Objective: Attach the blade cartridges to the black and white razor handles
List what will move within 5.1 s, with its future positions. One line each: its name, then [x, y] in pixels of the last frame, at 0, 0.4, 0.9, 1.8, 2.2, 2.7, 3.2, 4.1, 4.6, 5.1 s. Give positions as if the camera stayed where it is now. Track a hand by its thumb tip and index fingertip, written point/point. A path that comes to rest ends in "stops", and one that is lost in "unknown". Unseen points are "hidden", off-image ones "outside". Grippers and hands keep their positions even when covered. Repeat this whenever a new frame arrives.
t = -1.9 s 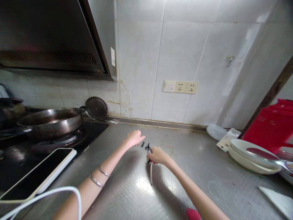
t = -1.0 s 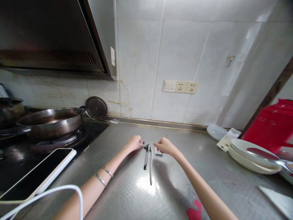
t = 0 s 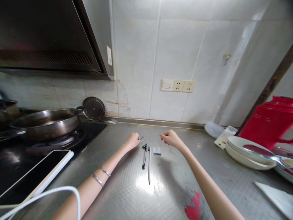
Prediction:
black razor handle: [144, 157] [144, 157] [144, 157] [144, 157] [144, 157] [144, 157] [144, 157] [144, 157] [144, 158] [178, 154]
green blade cartridge: [141, 138] [154, 139] [155, 142] [153, 128] [153, 129] [158, 148] [157, 150] hidden hidden hidden
left hand: [140, 141]/[140, 143] [152, 141]/[151, 144] [153, 144]/[152, 147] [156, 128]/[155, 131] [156, 129]/[154, 133] [150, 128]/[148, 130] [150, 129]/[149, 131] [149, 125]/[148, 128] [141, 131]/[142, 136] [147, 160]/[143, 166]
right hand: [161, 136]/[162, 142] [159, 139]/[155, 136] [159, 141]/[155, 140] [155, 135]/[157, 132] [157, 133]/[158, 132] [163, 148]/[162, 148] [161, 151]/[160, 151] [148, 153]/[151, 159] [146, 160]/[145, 162] [178, 156]/[181, 162]

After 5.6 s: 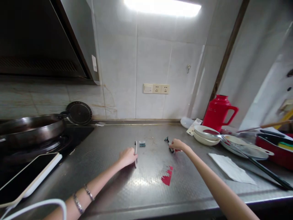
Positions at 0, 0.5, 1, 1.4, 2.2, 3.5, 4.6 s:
white razor handle: [136, 153] [138, 150] [156, 148] [178, 144] [177, 149] [177, 155] [177, 155]
clear plastic cartridge case: [142, 144] [142, 144] [142, 144] [143, 143] [143, 144] [163, 148] [181, 147]
left hand: [136, 155]/[134, 158] [138, 153]/[136, 158] [156, 152]/[155, 155] [146, 146]/[145, 141] [141, 147]/[142, 142] [149, 151]/[148, 142] [116, 140]/[117, 144]
right hand: [171, 147]/[174, 152] [165, 141]/[169, 147] [154, 143]/[157, 151] [174, 140]/[178, 147] [175, 146]/[178, 150] [167, 154]/[164, 144] [171, 139]/[174, 141]

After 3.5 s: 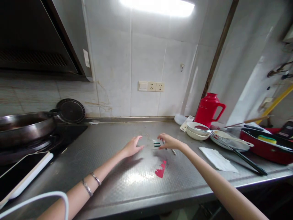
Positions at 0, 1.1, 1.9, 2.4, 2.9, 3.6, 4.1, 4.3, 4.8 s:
black razor handle: [164, 143] [164, 143] [164, 143] [164, 143] [164, 143] [164, 143] [158, 138] [156, 135] [134, 136]
clear plastic cartridge case: [157, 144] [174, 143] stops
left hand: [143, 147]/[143, 139] [111, 137]/[111, 142] [114, 143]/[114, 146] [114, 144]/[114, 147] [114, 144]/[114, 147] [114, 144]/[114, 147] [114, 144]/[114, 148] [119, 142]/[118, 147] [136, 137]/[134, 143]
right hand: [160, 149]/[158, 140] [165, 136]/[168, 137] [145, 142]/[147, 146] [145, 142]/[147, 147] [146, 140]/[148, 145] [164, 146]/[167, 148] unknown

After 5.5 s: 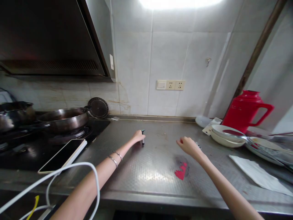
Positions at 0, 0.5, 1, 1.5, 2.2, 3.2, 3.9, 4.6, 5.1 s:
white razor handle: [191, 148] [191, 147] [191, 147] [190, 146] [170, 140] [147, 141] [150, 141] stops
clear plastic cartridge case: [198, 145] [198, 145] [198, 145] [198, 145] [198, 145] [198, 145] [196, 143] [184, 139] [161, 137]
left hand: [143, 137]/[142, 137] [145, 140]/[143, 139] [145, 139]/[142, 139] [142, 138]/[141, 140] [144, 137]/[143, 138] [145, 136]/[142, 139] [144, 133]/[141, 138] [157, 134]/[155, 132] [162, 142]/[160, 135]
right hand: [177, 141]/[181, 147] [190, 147]/[193, 151] [192, 148]/[195, 152] [192, 149]/[194, 153] [171, 144]/[173, 147] [150, 141]/[153, 143] [204, 148]/[195, 139] [189, 142]/[184, 133] [166, 141]/[161, 131]

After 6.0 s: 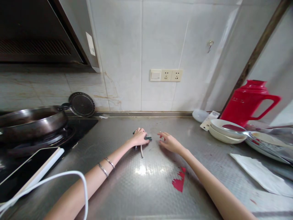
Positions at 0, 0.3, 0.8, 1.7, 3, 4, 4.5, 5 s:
black razor handle: [136, 147] [136, 147] [136, 147] [136, 147] [136, 147] [128, 130] stops
left hand: [149, 141]/[147, 139] [149, 142]/[147, 138] [147, 143]/[147, 135] [136, 134]/[137, 135] [126, 137]/[125, 139] [132, 126]/[133, 129] [130, 124]/[132, 130] [131, 125]/[131, 132]
right hand: [161, 142]/[157, 135] [163, 141]/[159, 136] [169, 137]/[168, 137] [171, 135]/[173, 140] [170, 137]/[173, 143] stops

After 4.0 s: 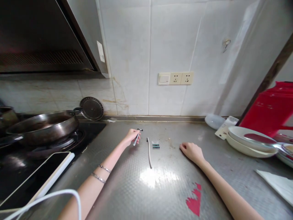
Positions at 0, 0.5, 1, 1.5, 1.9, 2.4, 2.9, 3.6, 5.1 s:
black razor handle: [136, 138] [136, 138] [137, 139] [137, 139] [136, 139] [136, 134] [140, 134] [145, 129] [146, 129]
white razor handle: [149, 153] [149, 153] [149, 153] [149, 153] [149, 153] [149, 153] [148, 152] [157, 124] [161, 124]
green blade cartridge: [141, 130] [140, 131] [141, 132] [165, 132] stops
left hand: [140, 132]/[141, 135] [138, 130]/[140, 137] [140, 131]/[139, 138] [140, 131]/[139, 138] [140, 131]/[139, 137] [139, 129]/[142, 131] [147, 130]/[144, 131] [149, 132]/[151, 131] [151, 132]/[153, 131]
right hand: [182, 145]/[184, 151] [182, 146]/[184, 152] [182, 146]/[184, 152] [182, 145]/[184, 152] [182, 145]/[184, 152] [170, 145]/[173, 152] [148, 150]/[150, 151] [164, 124]/[160, 123] [166, 125]/[164, 125]

